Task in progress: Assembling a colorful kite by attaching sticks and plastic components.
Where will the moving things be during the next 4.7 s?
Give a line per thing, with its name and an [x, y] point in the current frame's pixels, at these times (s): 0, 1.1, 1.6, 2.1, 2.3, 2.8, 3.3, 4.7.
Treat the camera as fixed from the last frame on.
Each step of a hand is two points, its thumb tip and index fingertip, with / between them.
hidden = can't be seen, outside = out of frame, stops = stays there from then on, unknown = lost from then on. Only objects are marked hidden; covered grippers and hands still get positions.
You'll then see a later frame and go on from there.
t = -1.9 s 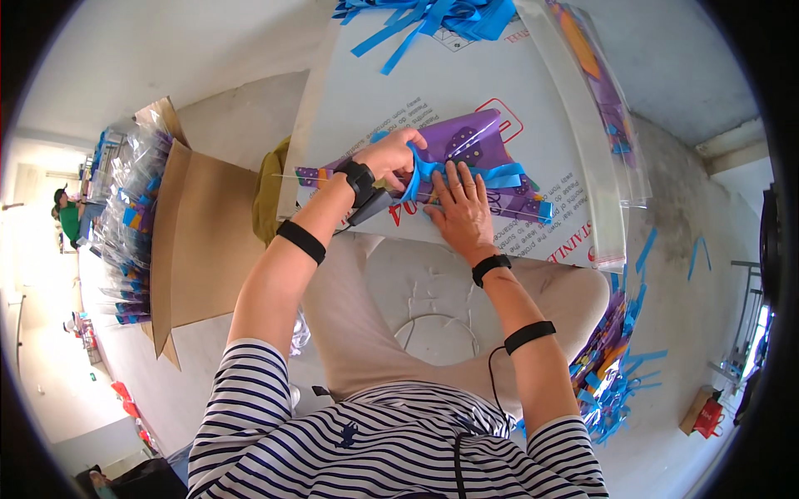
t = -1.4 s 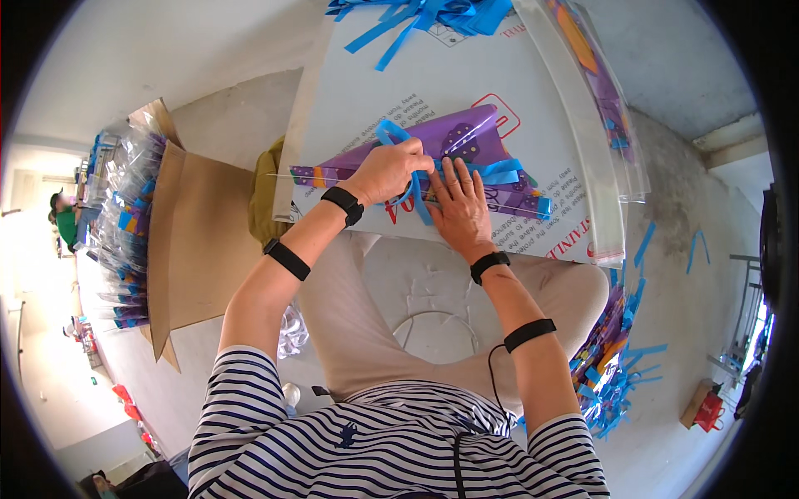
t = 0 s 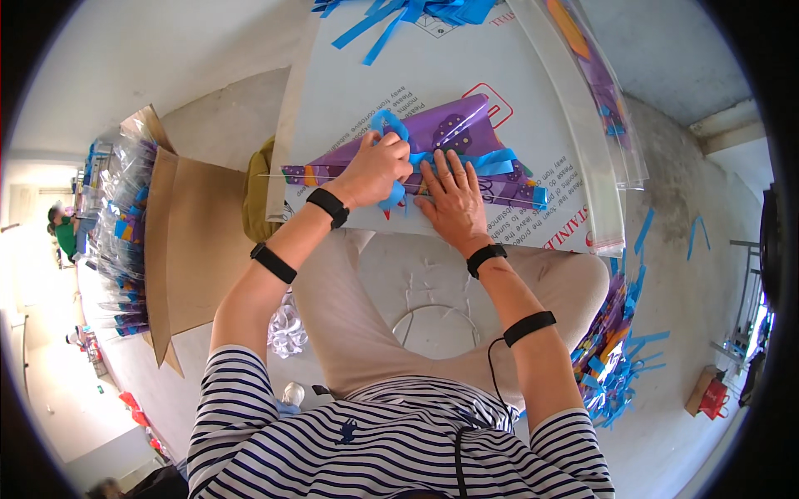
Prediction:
left hand: [389, 172]/[396, 179] [361, 197]/[359, 176] [354, 169]/[351, 162] [412, 183]/[408, 137] [406, 165]/[406, 154] [417, 183]/[425, 167] [407, 160]/[410, 161] [390, 182]/[370, 156]

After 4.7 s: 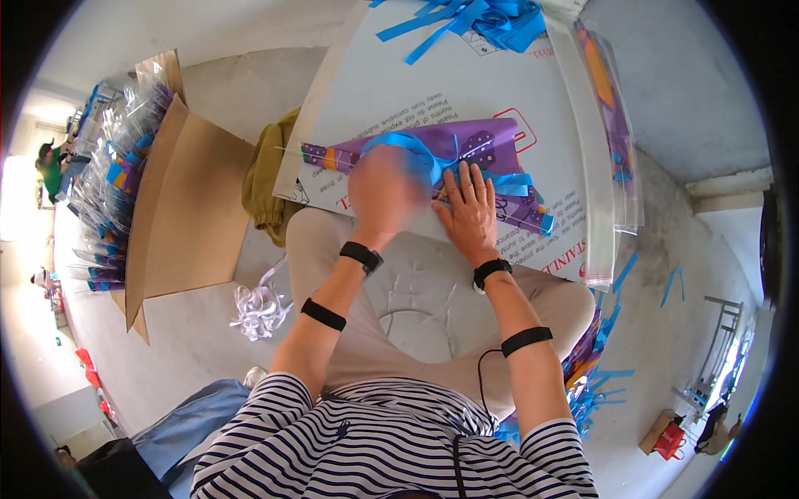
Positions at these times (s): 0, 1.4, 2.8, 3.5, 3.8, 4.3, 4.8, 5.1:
left hand: [407, 182]/[393, 152] [276, 138]/[263, 134] [348, 140]/[343, 145] [352, 137]/[335, 139] [351, 137]/[333, 138] [368, 136]/[371, 131] [387, 151]/[389, 141] [388, 162]/[393, 154]

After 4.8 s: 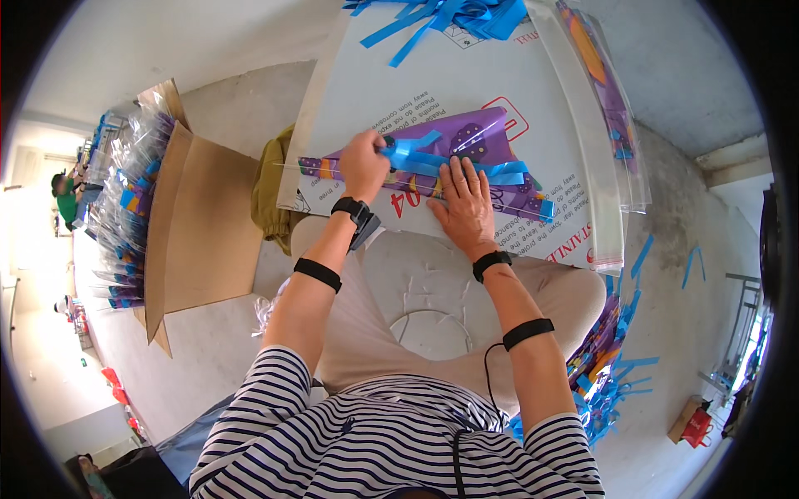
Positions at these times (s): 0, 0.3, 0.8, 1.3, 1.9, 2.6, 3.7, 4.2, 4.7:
left hand: [384, 154]/[385, 145] [387, 165]/[391, 157] [398, 178]/[395, 175] [399, 187]/[408, 173] [408, 187]/[410, 178] [409, 188]/[413, 177] [403, 189]/[413, 172] [405, 195]/[411, 174] [401, 185]/[407, 172]

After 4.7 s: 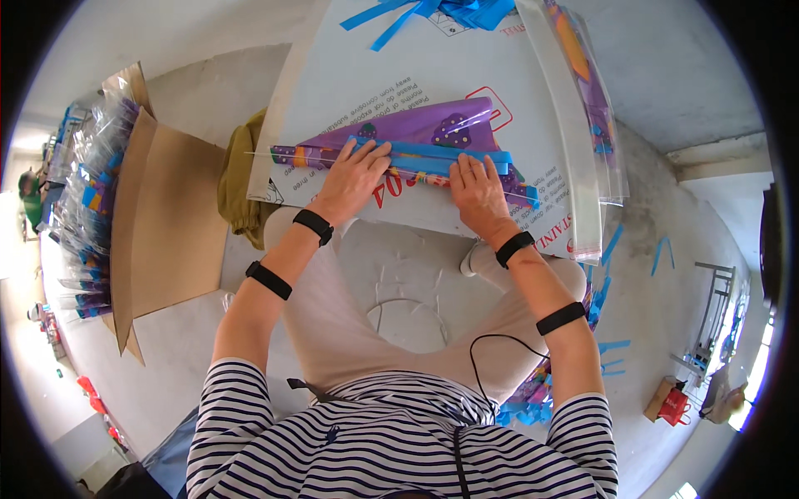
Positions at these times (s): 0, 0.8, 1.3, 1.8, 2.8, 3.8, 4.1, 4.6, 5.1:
purple kite with blue ribbon tails: [415, 151] [416, 139] [418, 135] [420, 137] [407, 136] stops
left hand: [377, 174]/[384, 160] [370, 149]/[376, 146] [374, 140]/[378, 134] [373, 140]/[379, 135] [376, 140]/[382, 138] [374, 139]/[377, 137] stops
right hand: [465, 188]/[459, 165] [488, 168]/[490, 166] [487, 157]/[494, 158] [486, 158]/[494, 156] [413, 152]/[416, 140] [439, 141]/[460, 142] [448, 146]/[472, 151] [468, 146]/[485, 142] [467, 146]/[486, 143]

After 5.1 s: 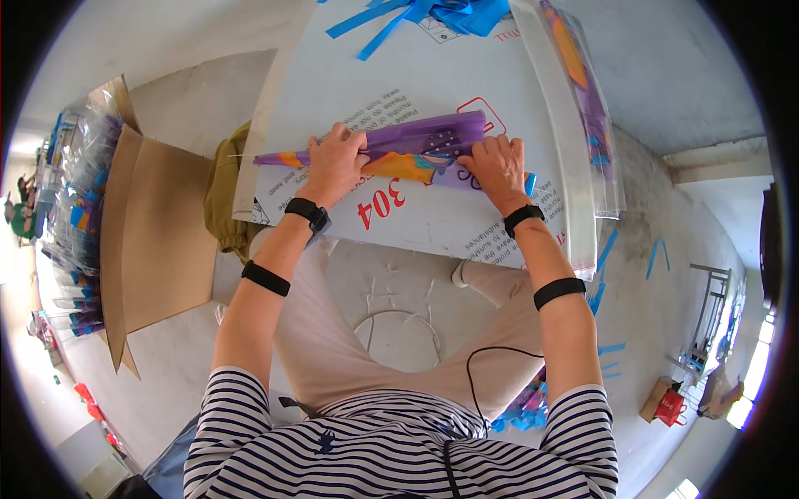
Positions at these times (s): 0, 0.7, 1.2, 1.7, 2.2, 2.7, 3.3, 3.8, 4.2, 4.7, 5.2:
left hand: [361, 158]/[360, 151] [375, 178]/[372, 162] [369, 157]/[366, 149] [369, 143]/[364, 138] [366, 142]/[363, 128] [439, 123]/[439, 118] [442, 158]/[450, 150] [425, 165]/[439, 156] [404, 185]/[398, 146] [391, 193]/[380, 141] [297, 165]/[281, 134]
right hand: [459, 160]/[479, 157] [466, 183]/[468, 174] [484, 157]/[480, 149] [473, 144]/[486, 132] [456, 161]/[443, 142] [450, 167]/[438, 140] [465, 176]/[463, 151] [441, 189]/[455, 147] [447, 188]/[459, 147] [446, 187]/[453, 147] [445, 187]/[452, 148]

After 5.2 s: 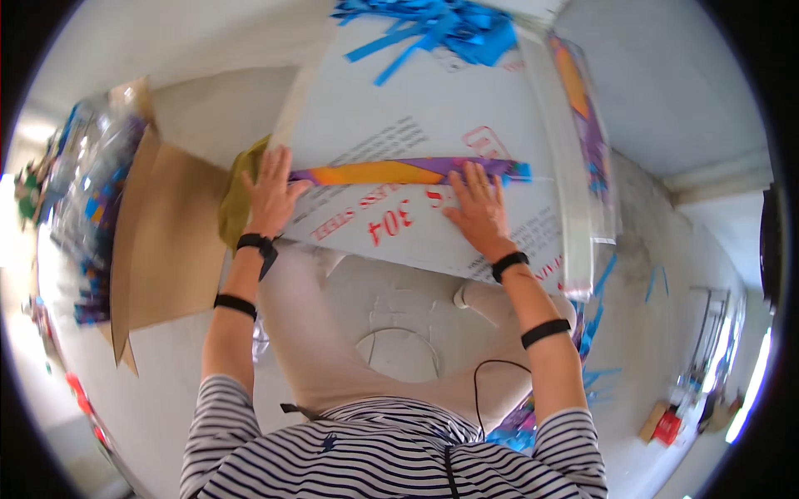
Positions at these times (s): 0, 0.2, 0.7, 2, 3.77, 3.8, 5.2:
purple kite with blue ribbon tails: [402, 172] [416, 172] [425, 182] [536, 365] [523, 323] [533, 327] [566, 345]
left hand: [314, 181]/[301, 150] [398, 165]/[396, 149] [429, 176]/[426, 166] [475, 353]/[478, 394] [532, 312]/[529, 288] [533, 309]/[527, 282] [532, 325]/[527, 321]
right hand: [452, 211]/[460, 174] [444, 210]/[455, 173] [445, 212]/[455, 176] [545, 354]/[546, 353] [531, 337]/[530, 337] [541, 339]/[540, 340] [569, 348]/[562, 356]

